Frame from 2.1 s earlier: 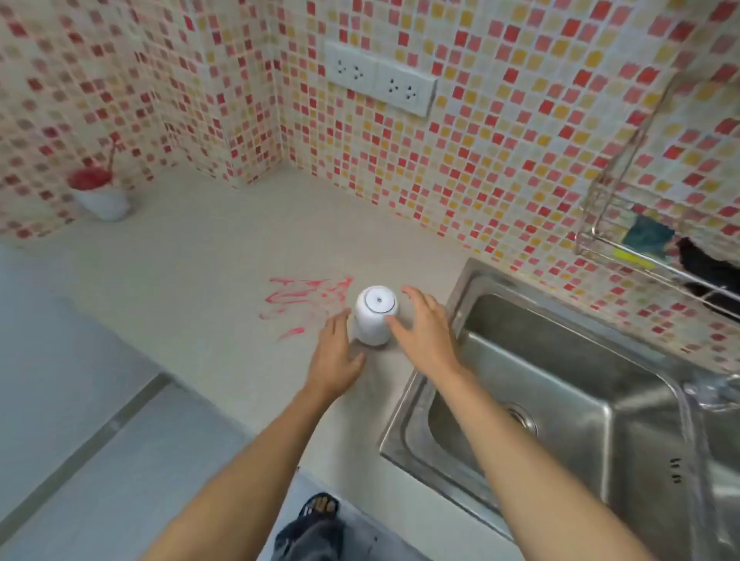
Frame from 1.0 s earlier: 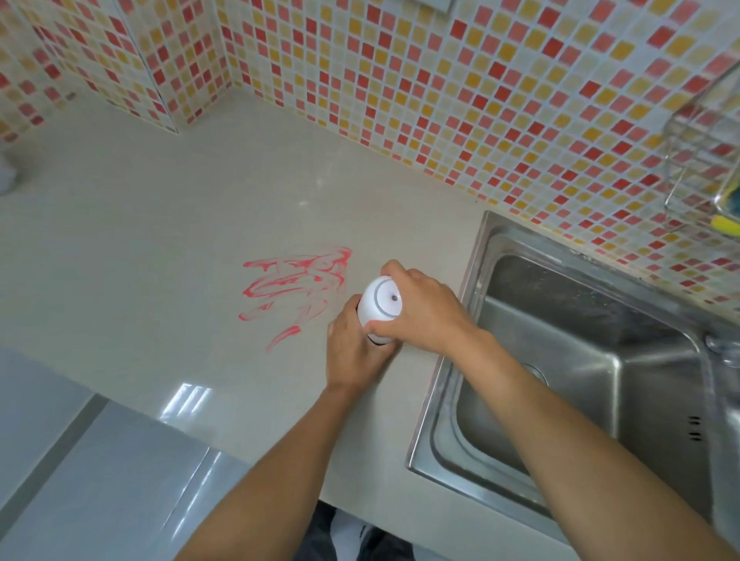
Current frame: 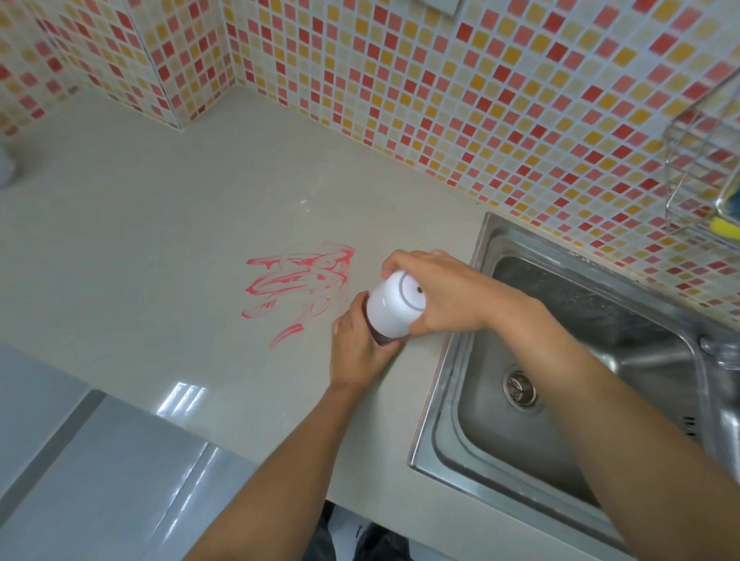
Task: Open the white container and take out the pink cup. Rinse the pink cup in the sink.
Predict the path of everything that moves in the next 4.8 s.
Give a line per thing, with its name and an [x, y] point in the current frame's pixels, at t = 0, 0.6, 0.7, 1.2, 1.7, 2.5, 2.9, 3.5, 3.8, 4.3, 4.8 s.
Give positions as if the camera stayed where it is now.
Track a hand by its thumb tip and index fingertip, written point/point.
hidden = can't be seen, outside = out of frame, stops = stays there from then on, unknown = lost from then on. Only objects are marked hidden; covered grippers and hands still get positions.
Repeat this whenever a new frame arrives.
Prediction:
white cylindrical container top: [395, 304] [452, 266] [447, 278] [440, 283] stops
translucent pink cup: [380, 335] [392, 311] [391, 310] [392, 311] [398, 328] [547, 425] [543, 417] [575, 402] [696, 389] outside outside
left hand: [411, 331]/[374, 297] [415, 333]/[379, 293] [413, 330]/[380, 293] [412, 331]/[384, 294] [419, 352]/[391, 308] [520, 441]/[554, 403] [525, 423]/[553, 397] [542, 419]/[571, 381] [686, 413]/[686, 356] outside outside
right hand: [410, 329]/[387, 276] [452, 288]/[467, 251] [443, 300]/[460, 269] [417, 311]/[453, 284] [471, 369]/[492, 343] [588, 485]/[611, 470] [588, 487]/[612, 471] [591, 484]/[609, 463] [731, 438]/outside outside [732, 381]/[711, 354]

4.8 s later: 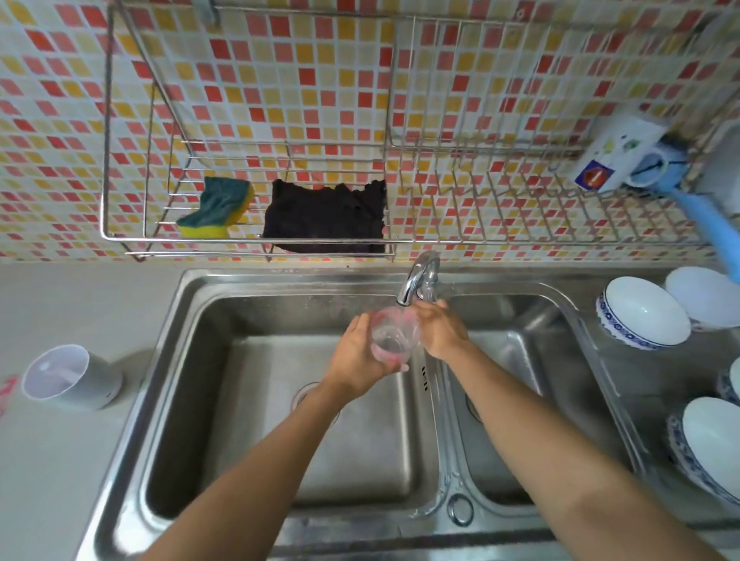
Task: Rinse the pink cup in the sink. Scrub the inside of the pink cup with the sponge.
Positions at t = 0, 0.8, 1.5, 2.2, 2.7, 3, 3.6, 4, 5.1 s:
translucent pink cup: [392, 335] [382, 339] [389, 331] [346, 371] [329, 391] [326, 390] [282, 403] [222, 418] [116, 363]
yellow and green sponge: [216, 207] [216, 207] [216, 207] [216, 207] [216, 207] [216, 207] [216, 207] [216, 207] [129, 230]
left hand: [409, 368]/[384, 318] [400, 365]/[372, 321] [407, 359]/[378, 316] [354, 401]/[337, 354] [333, 409]/[325, 367] [308, 404]/[324, 363] [261, 426]/[277, 381] [236, 442]/[204, 394] [122, 396]/[101, 326]
right hand: [426, 321]/[405, 305] [412, 297]/[416, 304] [434, 295]/[429, 297] [422, 405]/[430, 367] [427, 405]/[431, 367] [428, 404]/[432, 366] [415, 392]/[431, 361] [354, 401]/[360, 381] [162, 227]/[116, 187]

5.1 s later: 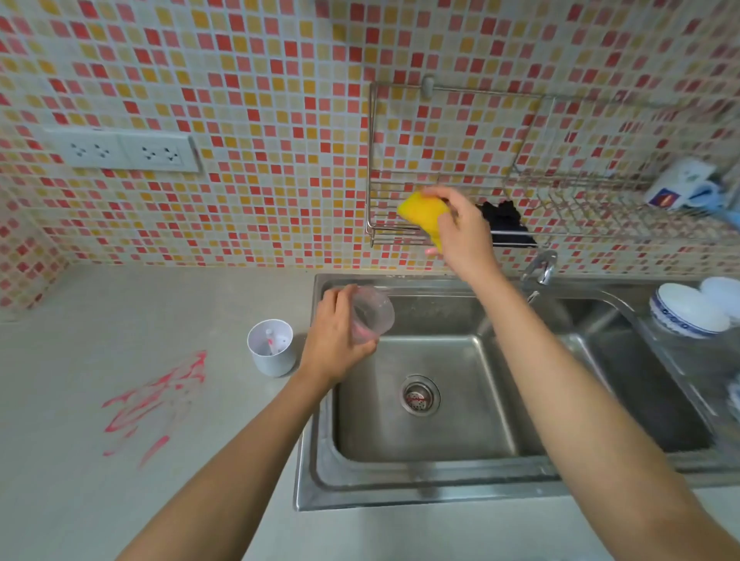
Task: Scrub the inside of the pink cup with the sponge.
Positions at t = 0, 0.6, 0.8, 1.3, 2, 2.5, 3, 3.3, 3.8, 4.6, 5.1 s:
translucent pink cup: [369, 315] [438, 306] [440, 301] [445, 307] [448, 313] [443, 304] [438, 313] [440, 313] [440, 320] [438, 306] [436, 310]
yellow and green sponge: [424, 215] [472, 310] [474, 318] [467, 320] [473, 333] [465, 309] [461, 310] [461, 334] [463, 340] [452, 316] [443, 326]
left hand: [375, 338]/[357, 289] [436, 326]/[432, 282] [439, 325]/[433, 280] [433, 330]/[438, 288] [442, 331]/[445, 293] [459, 334]/[432, 279] [436, 333]/[440, 291] [438, 337]/[442, 295] [433, 344]/[439, 300] [447, 334]/[435, 288] [443, 335]/[439, 288]
right hand: [445, 214]/[424, 189] [462, 325]/[464, 301] [470, 322]/[462, 313] [466, 324]/[455, 321] [464, 337]/[455, 328] [468, 318]/[457, 314] [470, 324]/[454, 318] [454, 329]/[441, 325] [450, 333]/[439, 330] [461, 323]/[446, 319] [456, 333]/[439, 331]

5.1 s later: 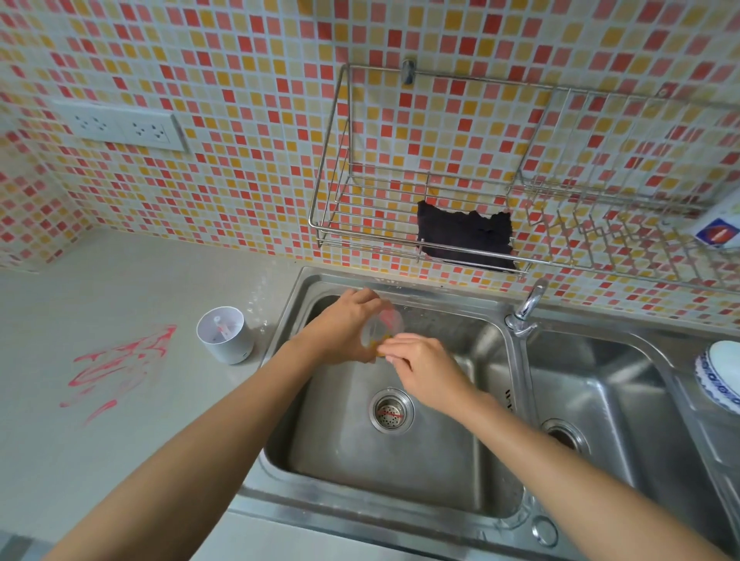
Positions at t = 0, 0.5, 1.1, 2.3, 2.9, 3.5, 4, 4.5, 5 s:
translucent pink cup: [380, 326] [374, 329] [374, 327] [381, 334] [376, 327] [376, 323] [369, 314] stops
yellow and green sponge: [380, 346] [385, 352] [387, 335] [390, 333] [387, 358] [394, 330] [382, 324] [375, 322] [375, 348]
left hand: [381, 356]/[391, 302] [371, 364]/[384, 306] [378, 358]/[385, 299] [377, 361]/[395, 307] [372, 359]/[387, 304] [383, 359]/[388, 294] [378, 340]/[378, 287] [373, 341]/[389, 294] [372, 344]/[384, 294]
right hand: [397, 357]/[379, 351] [399, 359]/[379, 352] [402, 347]/[390, 343] [404, 358]/[389, 350] [390, 353]/[373, 341] [407, 347]/[393, 339] [397, 341]/[381, 331] [389, 343]/[376, 338] [382, 340]/[366, 333]

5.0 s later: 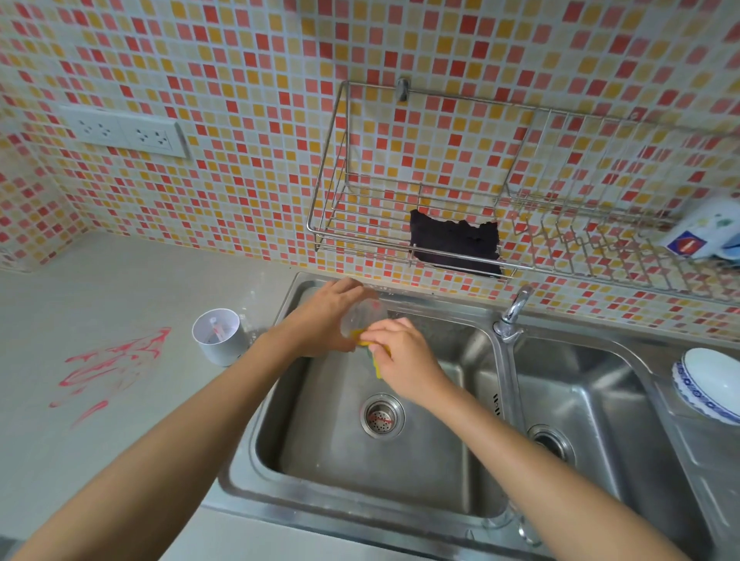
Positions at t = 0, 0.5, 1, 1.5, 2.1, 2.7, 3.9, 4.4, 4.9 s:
translucent pink cup: [362, 319] [367, 312] [362, 319] [360, 323] [359, 329] [360, 314] [362, 327] [341, 326] [330, 317]
yellow and green sponge: [369, 348] [387, 310] [366, 330] [372, 349] [377, 330] [375, 317] [374, 323] [358, 329] [365, 231]
left hand: [366, 344]/[377, 297] [376, 348]/[371, 287] [366, 348]/[375, 296] [359, 351]/[373, 301] [356, 358]/[370, 303] [367, 347]/[364, 285] [362, 355]/[372, 301] [339, 354]/[352, 301] [330, 344]/[341, 287]
right hand: [375, 340]/[360, 334] [396, 327]/[387, 317] [380, 339]/[367, 332] [368, 339]/[358, 332] [389, 341]/[374, 336] [381, 332]/[372, 320] [389, 345]/[375, 332] [369, 347]/[351, 333] [365, 214]/[365, 205]

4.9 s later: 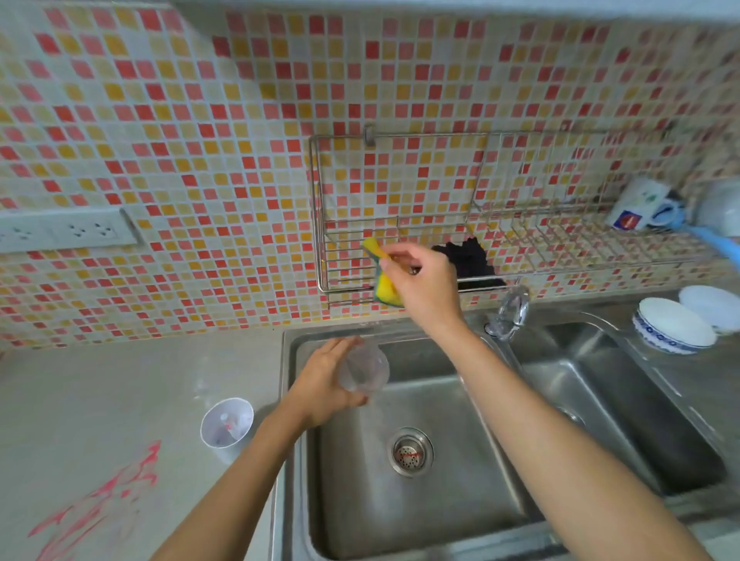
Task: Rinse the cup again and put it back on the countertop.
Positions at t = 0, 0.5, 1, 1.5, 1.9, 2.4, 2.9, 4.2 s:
translucent pink cup: [362, 369] [361, 363] [432, 363] [495, 340] [494, 344] [494, 349] [490, 362] [484, 375]
yellow and green sponge: [384, 275] [359, 262] [368, 263] stops
left hand: [372, 397]/[362, 335] [376, 393]/[362, 331] [451, 389]/[424, 341] [511, 365]/[483, 321] [512, 366]/[484, 327] [514, 367]/[481, 335] [512, 383]/[480, 350] [504, 396]/[473, 366]
right hand: [384, 260]/[380, 251] [360, 255]/[354, 266] [504, 348]/[492, 344] [503, 347]/[488, 323] [491, 344]/[480, 339] [492, 342]/[482, 339] [496, 345]/[485, 340] [515, 396]/[516, 376]

